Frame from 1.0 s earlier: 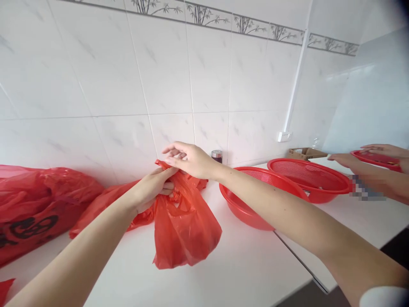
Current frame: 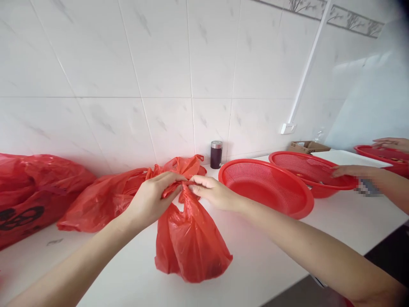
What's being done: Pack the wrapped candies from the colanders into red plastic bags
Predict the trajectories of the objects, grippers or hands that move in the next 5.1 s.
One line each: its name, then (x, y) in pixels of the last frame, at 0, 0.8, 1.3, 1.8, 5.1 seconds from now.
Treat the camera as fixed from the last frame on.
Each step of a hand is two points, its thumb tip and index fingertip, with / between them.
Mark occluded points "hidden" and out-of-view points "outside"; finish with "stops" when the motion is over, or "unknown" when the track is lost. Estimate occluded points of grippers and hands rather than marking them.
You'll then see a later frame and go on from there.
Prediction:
small red plastic bag of candies: (192, 239) (192, 225) (196, 229) (199, 227) hidden
red colander with wrapped candies: (312, 174) (312, 174) (312, 174) (312, 174) (314, 132)
left hand: (183, 187)/(186, 186) (185, 195)/(187, 200) (185, 199)/(184, 204) (193, 204)/(188, 203) (229, 189)/(233, 201)
right hand: (187, 187)/(184, 193) (201, 226)/(204, 221) (218, 231)/(228, 232) (221, 236)/(219, 238) (318, 159)/(324, 155)

